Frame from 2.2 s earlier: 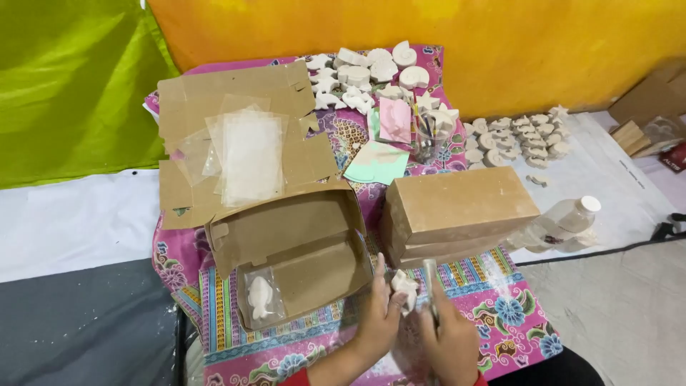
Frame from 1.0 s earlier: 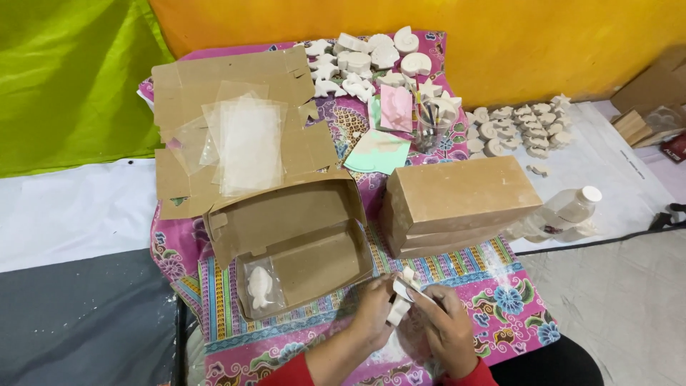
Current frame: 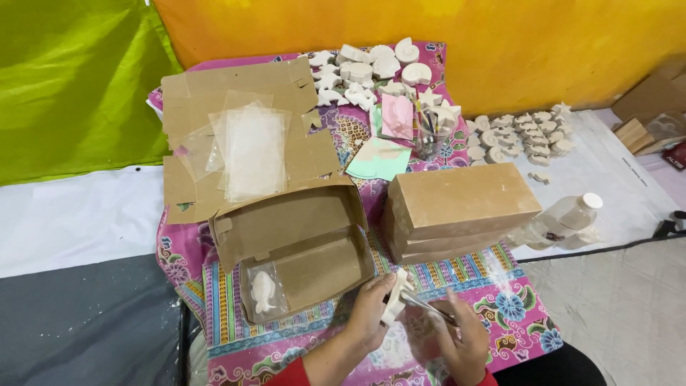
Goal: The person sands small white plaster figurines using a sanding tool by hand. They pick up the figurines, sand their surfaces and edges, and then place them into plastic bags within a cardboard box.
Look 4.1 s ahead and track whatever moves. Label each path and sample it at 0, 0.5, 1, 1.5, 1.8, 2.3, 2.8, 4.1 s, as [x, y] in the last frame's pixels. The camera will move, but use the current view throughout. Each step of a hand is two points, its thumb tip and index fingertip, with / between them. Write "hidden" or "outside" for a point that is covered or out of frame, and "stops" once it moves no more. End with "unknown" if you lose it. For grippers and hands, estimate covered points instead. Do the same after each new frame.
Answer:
folded sandpaper strip: [424, 306] [421, 302] [442, 298] [406, 283] [395, 301] [406, 287] [391, 310] [386, 304]
left hand: [393, 276]/[406, 275] [396, 277]/[395, 269] [394, 272]/[402, 275] [391, 274]/[404, 280] [383, 267]/[397, 272] [391, 270]/[402, 286] [383, 269]/[391, 275] [389, 273]/[401, 286]
right hand: [437, 315]/[449, 292] [425, 311]/[429, 302] [448, 312]/[442, 300] [417, 308]/[410, 283] [393, 323]/[393, 302] [406, 311]/[398, 310] [397, 329]/[391, 319] [389, 326]/[385, 307]

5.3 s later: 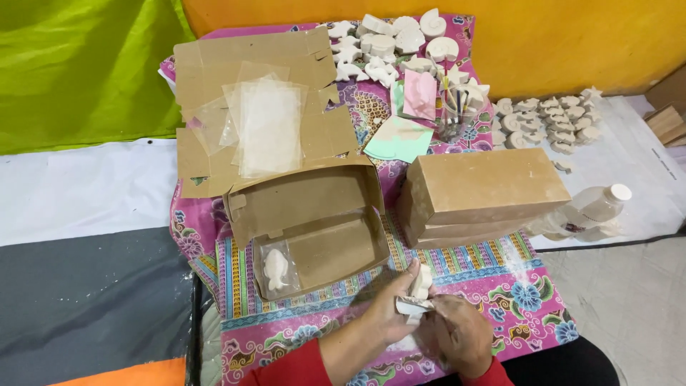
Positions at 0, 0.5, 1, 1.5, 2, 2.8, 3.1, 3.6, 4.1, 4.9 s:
white plaster dolphin figurine: [420, 289] [419, 293] [415, 293] [415, 292] [408, 288] [408, 294] [413, 296] [410, 291] [407, 294] [413, 298]
folded sandpaper strip: [414, 307] [424, 306] [419, 304] [411, 303] [414, 293] [436, 283] [437, 279] [424, 298] [412, 308] [432, 281]
left hand: [417, 262]/[428, 276] [416, 264]/[429, 274] [414, 262]/[420, 271] [413, 263]/[419, 270] [406, 260]/[409, 262] [412, 264]/[412, 266] [415, 264]/[423, 273] [405, 262]/[417, 262] [409, 263]/[417, 264] [417, 271]/[422, 276]
right hand: [440, 308]/[432, 304] [435, 309]/[442, 311] [430, 305]/[436, 308] [427, 307]/[428, 303] [434, 320]/[421, 297] [457, 306]/[443, 282] [456, 301]/[447, 280] [441, 318]/[431, 295] [419, 342]/[415, 314] [445, 307]/[437, 282]

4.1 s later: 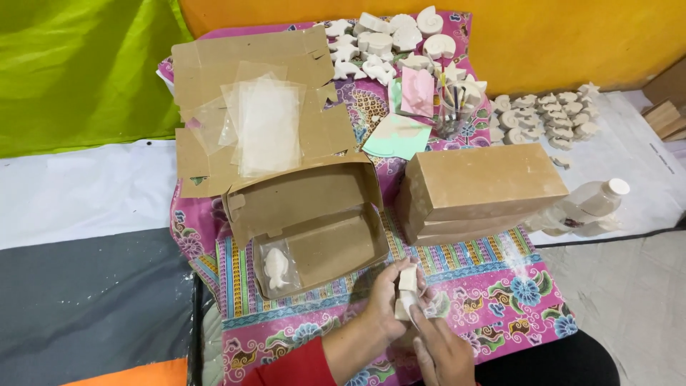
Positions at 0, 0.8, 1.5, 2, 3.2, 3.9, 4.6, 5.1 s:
white plaster dolphin figurine: [406, 292] [413, 296] [412, 294] [427, 291] [435, 287] [441, 295] [438, 291] [429, 287]
folded sandpaper strip: [412, 306] [431, 278] [450, 272] [452, 286] [461, 301] [455, 303] [454, 300] [452, 298]
left hand: [409, 261]/[416, 261] [417, 269]/[422, 274] [420, 266]/[428, 266] [415, 266]/[422, 259] [426, 278]/[432, 256] [431, 285]/[436, 263] [426, 280]/[430, 263] [423, 274]/[431, 252]
right hand: [419, 339]/[415, 311] [445, 305]/[436, 279] [452, 294]/[451, 267] [425, 310]/[437, 296] [458, 309]/[458, 295] [461, 310]/[460, 311] [462, 307]/[461, 305] [458, 312]/[459, 303]

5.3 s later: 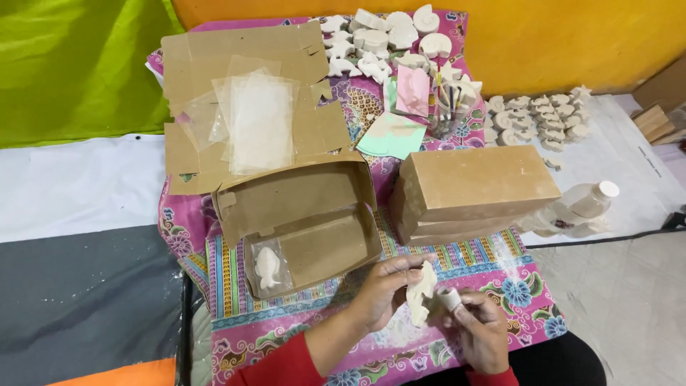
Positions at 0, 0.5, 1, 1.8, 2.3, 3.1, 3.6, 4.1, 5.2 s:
white plaster dolphin figurine: [421, 293] [410, 290] [411, 293] [409, 286] [404, 281] [400, 277] [406, 282] [407, 286] [401, 277]
folded sandpaper strip: [450, 300] [413, 296] [412, 298] [424, 294] [421, 276] [402, 281] [409, 276] [420, 269] [401, 297]
left hand: [422, 278]/[432, 257] [416, 275]/[425, 258] [418, 276]/[427, 264] [412, 267]/[419, 255] [405, 261]/[414, 250] [398, 253]/[412, 248] [396, 251]/[417, 252] [392, 255]/[417, 256] [396, 255]/[407, 254]
right hand: [458, 313]/[461, 299] [419, 310]/[421, 298] [417, 312]/[422, 307] [436, 310]/[439, 307] [427, 289]/[430, 281] [419, 303]/[410, 280] [419, 296]/[412, 274] [431, 293]/[426, 265] [414, 313]/[409, 294]

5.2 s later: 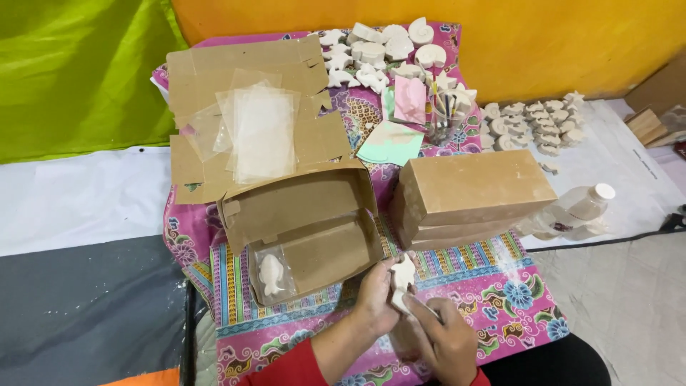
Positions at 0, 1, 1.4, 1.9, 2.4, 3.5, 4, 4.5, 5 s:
folded sandpaper strip: [402, 302] [415, 283] [417, 283] [418, 284] [401, 300] [393, 308] [424, 288] [401, 296] [399, 296]
left hand: [396, 261]/[407, 260] [404, 267]/[401, 253] [407, 274]/[415, 264] [405, 266]/[414, 263] stops
right hand: [415, 317]/[410, 298] [427, 302]/[422, 283] [430, 299]/[421, 279] [432, 300]/[428, 286] [412, 316]/[411, 300] [397, 325]/[399, 310] [428, 313]/[430, 300] [402, 319]/[406, 302] [406, 309]/[403, 299]

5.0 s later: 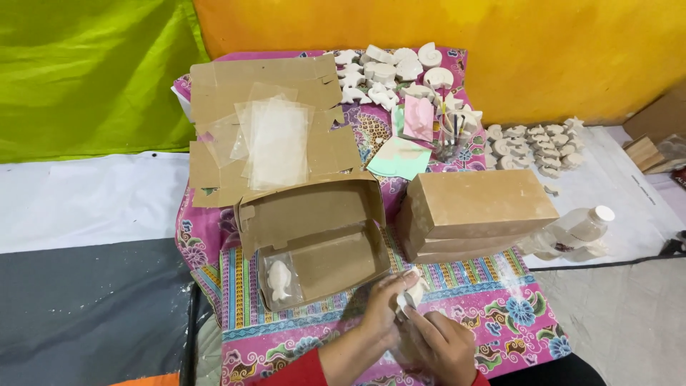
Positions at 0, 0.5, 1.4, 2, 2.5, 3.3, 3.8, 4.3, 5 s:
folded sandpaper strip: [405, 307] [424, 288] [431, 283] [412, 293] [444, 279] [447, 280] [429, 287] [407, 296] [450, 305]
left hand: [415, 278]/[418, 280] [415, 277]/[421, 277] [413, 281]/[424, 281] [406, 272]/[422, 281] [406, 270]/[427, 278] [398, 263]/[414, 276] [404, 266]/[417, 276] [399, 263]/[419, 269] [407, 263]/[425, 271]
right hand: [412, 320]/[409, 309] [439, 303]/[430, 294] [446, 302]/[437, 287] [417, 314]/[418, 301] [448, 293]/[440, 289] [450, 300]/[447, 287] [434, 304]/[434, 290] [414, 314]/[421, 310] [458, 321]/[455, 310]

